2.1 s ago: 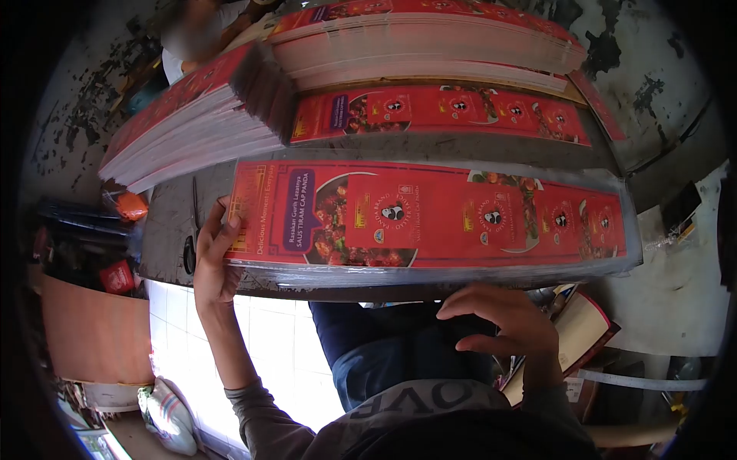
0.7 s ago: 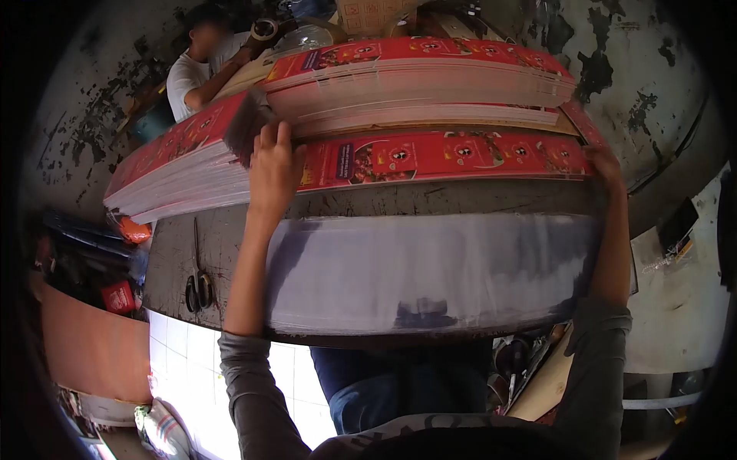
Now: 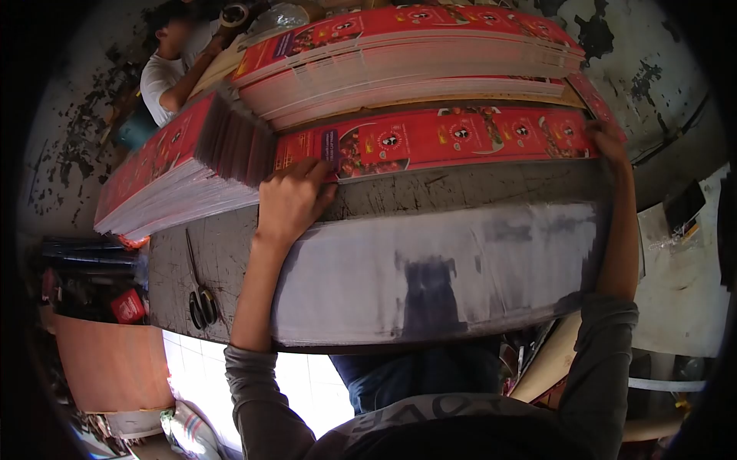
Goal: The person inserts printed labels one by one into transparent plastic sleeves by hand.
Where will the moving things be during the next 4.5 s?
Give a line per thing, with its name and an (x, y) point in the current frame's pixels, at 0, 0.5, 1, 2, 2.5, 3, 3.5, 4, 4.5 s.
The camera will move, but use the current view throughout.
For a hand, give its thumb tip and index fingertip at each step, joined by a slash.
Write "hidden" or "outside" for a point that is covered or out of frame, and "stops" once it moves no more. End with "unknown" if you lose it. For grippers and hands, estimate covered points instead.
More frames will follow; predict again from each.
red printed label in clear sleeve: (435, 137) (424, 137) (425, 141) (411, 131) stops
red printed label: (403, 18) (403, 18) (403, 18) (403, 18) (403, 18) (394, 23) (428, 122) (468, 275) (444, 279)
left hand: (328, 188)/(326, 170) (318, 186)/(330, 165) (330, 189)/(333, 156) (333, 187)/(336, 161) (331, 186)/(332, 162) (331, 185)/(333, 159) (328, 197)/(326, 170) (272, 157)/(281, 128) (361, 311)/(346, 260)
right hand: (588, 131)/(586, 132) (580, 127)/(580, 121) (582, 128)/(582, 123) (479, 35)/(474, 5) (463, 42)/(475, 24) (466, 32)/(465, 19) (573, 161)/(583, 127) (553, 293)/(557, 283) (357, 369)/(346, 296)

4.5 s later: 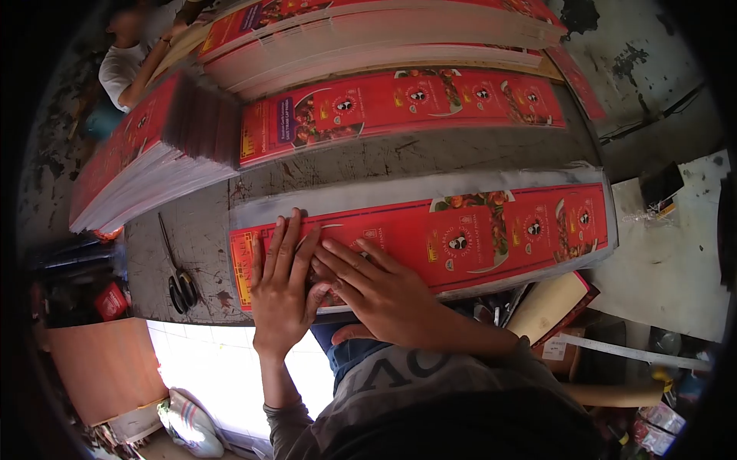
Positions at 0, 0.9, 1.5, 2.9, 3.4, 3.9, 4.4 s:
red printed label: (417, 244) (415, 248) (425, 220) (265, 178) (249, 197) (428, 164) (437, 164)
clear plastic sleeve: (409, 187) (409, 187) (409, 187) (387, 270) (395, 274) (342, 268) (336, 261)
left hand: (337, 280)/(319, 230) (264, 261)/(231, 227) (214, 251)/(186, 228) (304, 259)/(290, 267) (301, 262)/(276, 264) (247, 232)/(231, 214) (234, 232)/(225, 217)
right hand: (338, 338)/(321, 266) (576, 208)/(589, 181) (521, 219)/(552, 183) (388, 143)/(414, 114) (368, 156)/(403, 126) (525, 158)/(539, 144) (526, 149)/(541, 137)

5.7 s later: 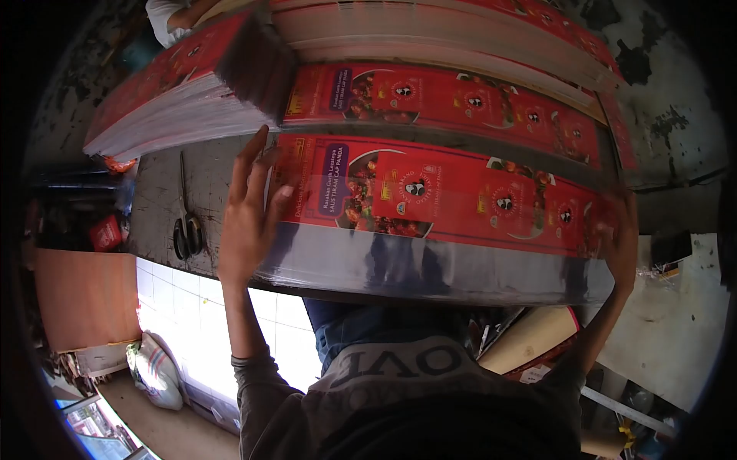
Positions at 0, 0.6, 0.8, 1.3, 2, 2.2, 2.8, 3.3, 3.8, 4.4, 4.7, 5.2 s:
red printed label: (461, 195) (461, 196) (460, 200) (459, 218) (456, 242) (456, 245) (456, 248) (453, 248) (454, 279) (438, 319) (438, 325) (470, 292)
clear plastic sleeve: (438, 253) (450, 249) (451, 251) (450, 242) (453, 238) (454, 240) (456, 241) (454, 241) (454, 277) (438, 317) (438, 323) (470, 292)
left hand: (290, 182)/(280, 149) (304, 183)/(301, 141) (301, 184)/(299, 138) (296, 186)/(293, 150) (296, 184)/(293, 171) (296, 185)/(291, 173) (299, 184)/(289, 177) (301, 186)/(288, 174) (231, 266)/(218, 200) (257, 313)/(271, 311) (270, 301)/(278, 302) (287, 312)/(301, 265)
right hand: (593, 224)/(605, 193) (596, 222)/(611, 194) (598, 219)/(609, 194) (605, 221)/(612, 204) (599, 221)/(610, 223) (599, 223)/(610, 226) (598, 223)/(612, 229) (605, 221)/(613, 230) (652, 298)/(643, 280) (656, 293)/(653, 270) (646, 315)/(643, 304) (675, 287)/(674, 282)

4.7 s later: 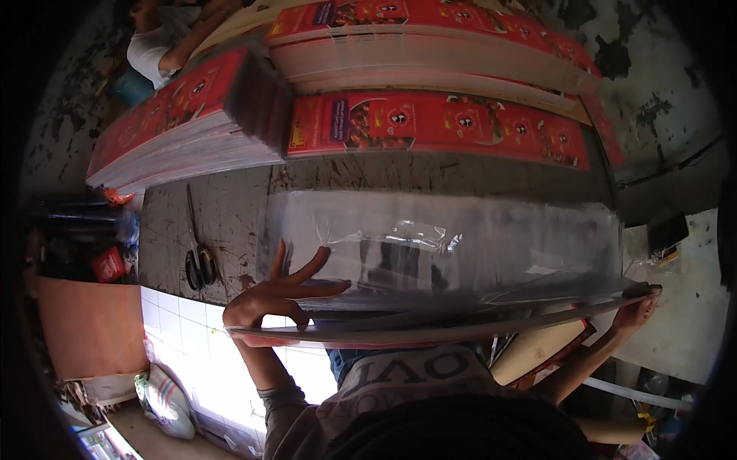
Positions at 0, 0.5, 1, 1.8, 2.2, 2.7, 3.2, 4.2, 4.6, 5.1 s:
red printed label: (449, 335) (475, 300) (449, 116) (435, 128) (432, 129) (431, 130) (435, 121) stops
clear plastic sleeve: (449, 332) (475, 299) (449, 118) (435, 130) (432, 132) (431, 133) (435, 125) stops
left hand: (290, 325)/(295, 325) (308, 333)/(319, 289) (328, 109)/(314, 67) (345, 157)/(356, 131) stops
right hand: (648, 301)/(644, 290) (673, 269)/(672, 265) (585, 121)/(581, 122) (579, 123)/(578, 119) (578, 124)/(578, 119) (576, 119)/(577, 117) (567, 67)/(576, 53) (555, 51)/(558, 34) (548, 64)/(546, 43) (550, 67)/(544, 35)

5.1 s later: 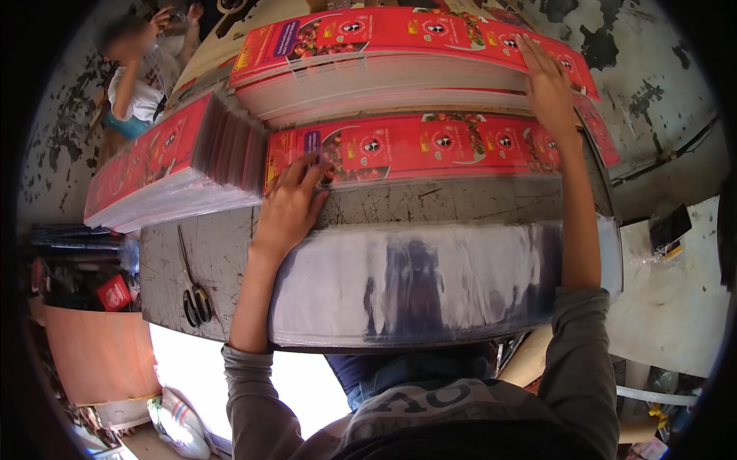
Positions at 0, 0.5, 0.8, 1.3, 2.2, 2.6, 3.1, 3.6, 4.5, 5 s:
red printed label: (401, 29) (484, 104) (445, 268) (444, 265) (448, 270) (448, 270) (450, 270) (440, 282) (447, 219) (372, 192)
clear plastic sleeve: (426, 284) (426, 284) (426, 284) (426, 284) (426, 284) (426, 284) (426, 284) (426, 284) (432, 296) (440, 292)
left hand: (323, 192)/(326, 166) (321, 193)/(325, 164) (322, 193)/(325, 165) (324, 193)/(325, 162) (323, 194)/(324, 162) (323, 194)/(324, 164) (322, 194)/(326, 162) (304, 244)/(304, 216) (294, 272)/(276, 251) (284, 272)/(284, 264)
right hand: (530, 71)/(520, 37) (649, 169)/(630, 124) (540, 333)/(558, 268) (412, 342)/(441, 266) (412, 349)/(452, 301) (415, 341)/(445, 287) (427, 344)/(450, 287) (496, 279)/(532, 222) (526, 206)/(558, 204) (482, 171)/(510, 172)

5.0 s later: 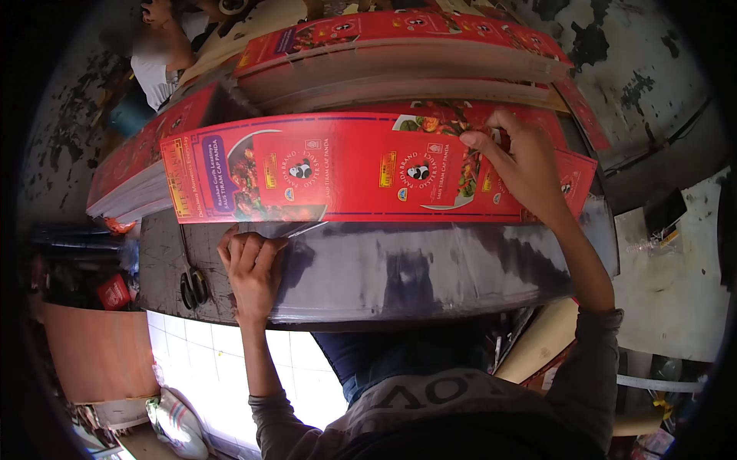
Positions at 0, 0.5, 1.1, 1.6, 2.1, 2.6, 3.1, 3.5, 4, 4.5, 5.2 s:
red printed label: (363, 168) (230, 155) (310, 180) (409, 173) (427, 176) (427, 178) (425, 201) (424, 206) (423, 206) (423, 208) (424, 218)
clear plastic sleeve: (432, 268) (418, 259) (415, 266) (417, 263) (426, 262) (422, 264) (418, 264) (420, 265) stops
left hand: (278, 246)/(278, 236) (272, 244)/(274, 236) (262, 237)/(253, 240) (260, 228)/(254, 232) (258, 220)/(258, 222) (251, 226)/(241, 214) (246, 225)/(240, 215) (247, 224)/(244, 215) (244, 222)/(234, 209) (284, 201)/(272, 182) (271, 194)/(266, 182)
right hand: (462, 138)/(490, 143) (327, 118)/(368, 114) (304, 148)/(336, 136) (495, 141)/(515, 140) (500, 150)/(526, 147) (496, 158)/(518, 148) (491, 175)/(511, 167) (484, 177)/(509, 175) (603, 177)/(608, 160) (576, 194)/(585, 168) (578, 190)/(588, 177)

